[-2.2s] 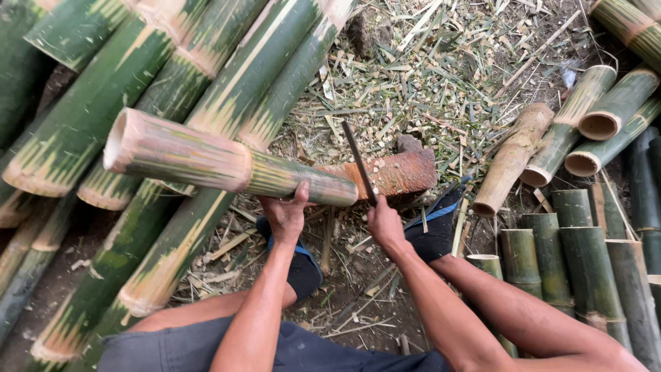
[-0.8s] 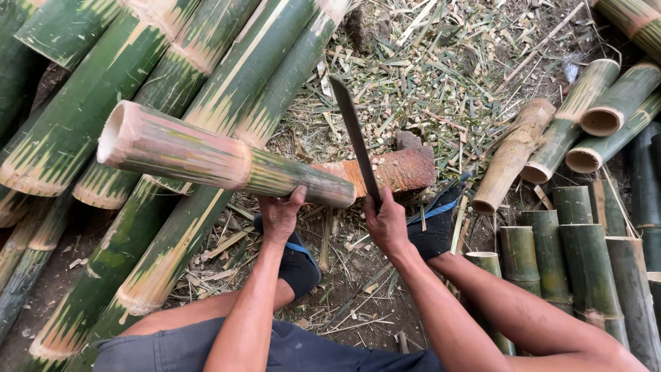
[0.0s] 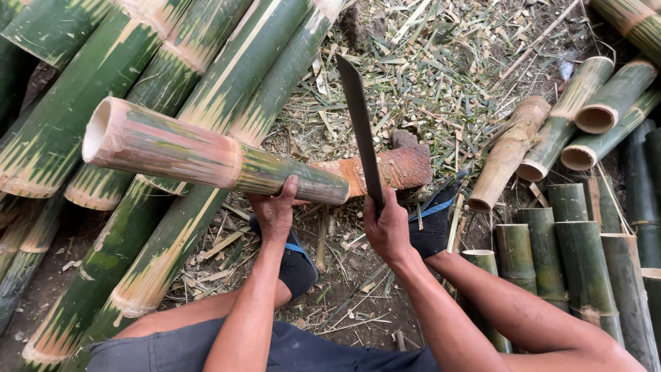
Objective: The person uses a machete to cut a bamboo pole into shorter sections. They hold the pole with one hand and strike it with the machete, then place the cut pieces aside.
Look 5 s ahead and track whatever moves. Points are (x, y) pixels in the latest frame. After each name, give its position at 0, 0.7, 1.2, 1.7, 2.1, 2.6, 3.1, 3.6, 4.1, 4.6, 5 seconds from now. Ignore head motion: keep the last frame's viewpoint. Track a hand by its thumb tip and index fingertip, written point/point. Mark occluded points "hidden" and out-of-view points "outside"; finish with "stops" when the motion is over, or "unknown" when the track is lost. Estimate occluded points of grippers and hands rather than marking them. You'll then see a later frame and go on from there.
machete with blue handle: (365, 145) (354, 173) (354, 170) (353, 175) (354, 151) (354, 148) (354, 137) (356, 144) (354, 178) (377, 143) (349, 150)
left hand: (293, 182)/(264, 166) (297, 185)/(276, 168) (297, 185)/(283, 170) (292, 184)/(251, 166) (294, 184)/(260, 167) (291, 183)/(253, 169) (294, 183)/(261, 168) (293, 189)/(275, 171) (278, 184)/(236, 167) (296, 180)/(262, 165) (300, 185)/(275, 167)
right hand: (368, 200)/(377, 197) (361, 202)/(368, 199) (365, 200)/(370, 197) (361, 208)/(368, 206) (366, 202)/(373, 205) (365, 198)/(372, 198) (366, 194)/(372, 196) (368, 193)/(376, 193) (364, 212)/(370, 209) (376, 193)/(385, 192) (365, 198)/(368, 201)

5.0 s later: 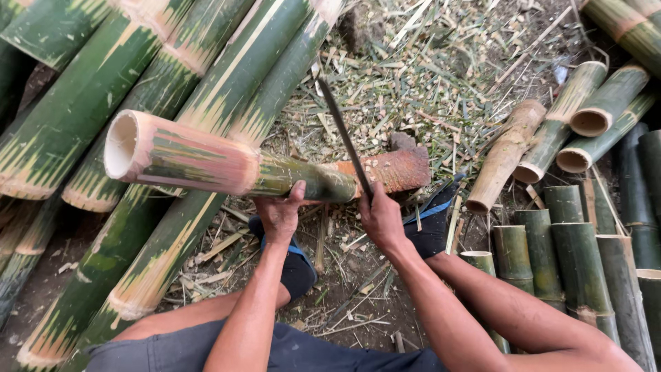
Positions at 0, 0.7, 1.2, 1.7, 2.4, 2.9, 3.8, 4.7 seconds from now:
machete with blue handle: (350, 151) (355, 155) (363, 180) (359, 169) (359, 179) (358, 172) (360, 158) (366, 165)
left hand: (301, 186)/(276, 167) (299, 188)/(284, 168) (291, 183)/(257, 164) (299, 184)/(265, 162) (299, 185)/(262, 168) (308, 186)/(261, 168) (308, 191)/(288, 174) (313, 191)/(288, 176)
right hand: (366, 199)/(369, 202) (371, 194)/(376, 196) (370, 211)/(379, 210) (364, 196)/(371, 192) (366, 212)/(374, 210) (365, 203)/(372, 200) (368, 199)/(376, 201) (374, 198)/(377, 197)

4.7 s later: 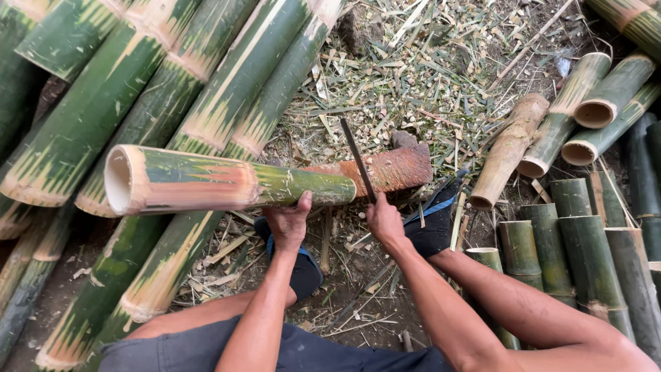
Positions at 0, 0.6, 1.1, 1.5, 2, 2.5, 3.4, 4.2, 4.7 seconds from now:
machete with blue handle: (362, 169) (359, 182) (368, 194) (376, 207) (376, 207) (376, 207) (376, 207) (366, 190) (375, 197)
green bamboo section with pinkish shaved streaks: (237, 185) (232, 169) (374, 151) (515, 171) (640, 177) outside stops
plain green bamboo section: (596, 279) (596, 279) (596, 279) (596, 279) (596, 279) (596, 279) outside (359, 251) (318, 248)
left hand: (307, 197)/(283, 182) (291, 198)/(288, 177) (375, 181)/(379, 163) (469, 213)/(457, 183) (478, 238)/(470, 222) (469, 247)/(461, 233) (570, 245)/(533, 143) (354, 223)/(254, 163) (323, 221)/(234, 149)
right hand: (371, 202)/(374, 201) (371, 217)/(378, 215) (414, 270)/(407, 232) (481, 254)/(464, 234) (589, 228)/(574, 230) (538, 248)/(555, 243) (571, 221)/outside (368, 232)/(381, 224) (377, 238)/(387, 231)

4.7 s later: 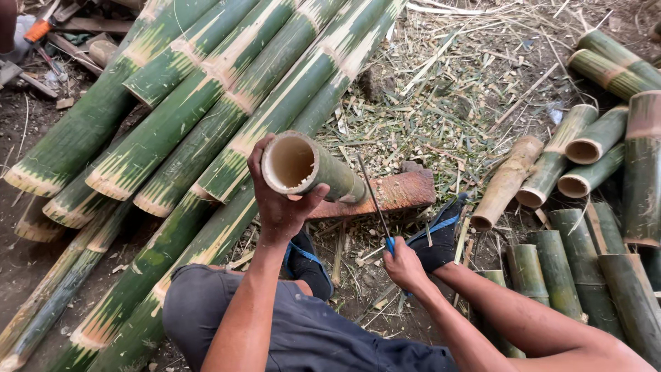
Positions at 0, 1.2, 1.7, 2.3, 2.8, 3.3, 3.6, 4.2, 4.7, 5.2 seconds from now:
machete with blue handle: (378, 210) (347, 172) (371, 194) (345, 159) (356, 172) (329, 147) (376, 206) (352, 165) (329, 146) (334, 158)
plain green bamboo section: (318, 174) (319, 166) (317, 165) (306, 153) (309, 155) (315, 159) (316, 169) (331, 167) (323, 165) (311, 155)
left hand: (327, 187)/(268, 137) (333, 178)/(276, 138) (321, 173)/(264, 136) (317, 169)/(253, 144) (323, 165)/(257, 139) (323, 157)/(261, 143) (309, 165)/(248, 139) (334, 182)/(269, 130) (325, 171)/(270, 134) (322, 161)/(259, 138)
right hand: (381, 246)/(390, 242) (365, 237)/(365, 235) (381, 223)/(379, 244) (358, 210)/(358, 221) (371, 212)/(370, 228) (353, 217)/(353, 214) (379, 230)/(381, 248) (369, 237)/(374, 224) (356, 227)/(362, 214) (354, 232)/(361, 221)

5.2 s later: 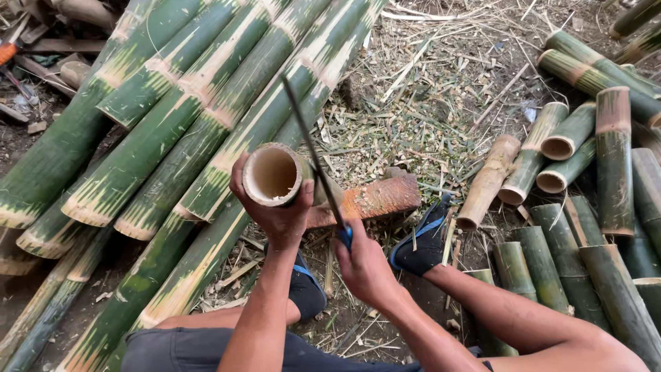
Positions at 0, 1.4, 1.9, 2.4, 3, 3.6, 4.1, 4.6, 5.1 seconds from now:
machete with blue handle: (321, 176) (372, 227) (346, 199) (330, 182) (368, 224) (337, 188) (355, 203) (374, 225) (316, 193)
plain green bamboo section: (294, 182) (288, 185) (291, 194) (290, 179) (293, 185) (301, 188) stops
left hand: (308, 182)/(243, 161) (272, 184)/(208, 170) (286, 218)/(238, 169) (283, 204)/(228, 172) (276, 202)/(217, 168) (298, 201)/(248, 164) (307, 203)/(257, 167) (284, 205)/(232, 163) (302, 211)/(243, 165)
right hand: (344, 250)/(351, 238) (377, 263)/(386, 261) (351, 240)/(359, 234) (344, 242)/(352, 229) (370, 253)/(383, 253) (353, 243)/(363, 232) (368, 254)/(376, 251) (380, 260)/(390, 260) (351, 264)/(356, 250)

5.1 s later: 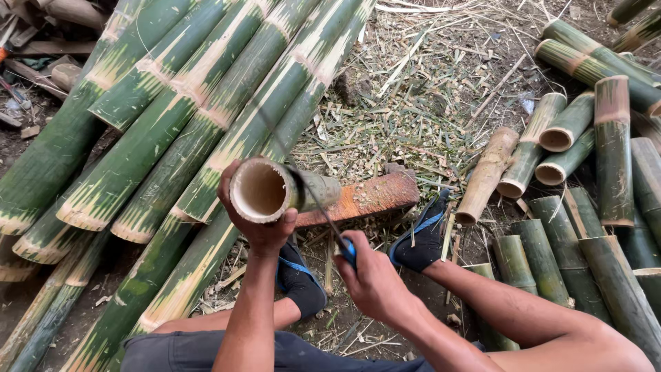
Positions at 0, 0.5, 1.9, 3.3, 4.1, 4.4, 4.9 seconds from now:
machete with blue handle: (308, 191) (296, 195) (355, 211) (339, 193) (314, 200) (351, 211) (344, 227)
left hand: (292, 211)/(232, 166) (287, 202)/(220, 175) (292, 204)/(234, 173) (297, 200)/(252, 163) (284, 208)/(226, 167) (281, 211)/(227, 167) (250, 197)/(208, 159)
right hand: (345, 261)/(350, 246) (335, 264)/(340, 253) (362, 247)/(369, 243) (363, 264)/(370, 257) (347, 274)/(353, 258) (360, 253)/(372, 252) (354, 261)/(364, 253)

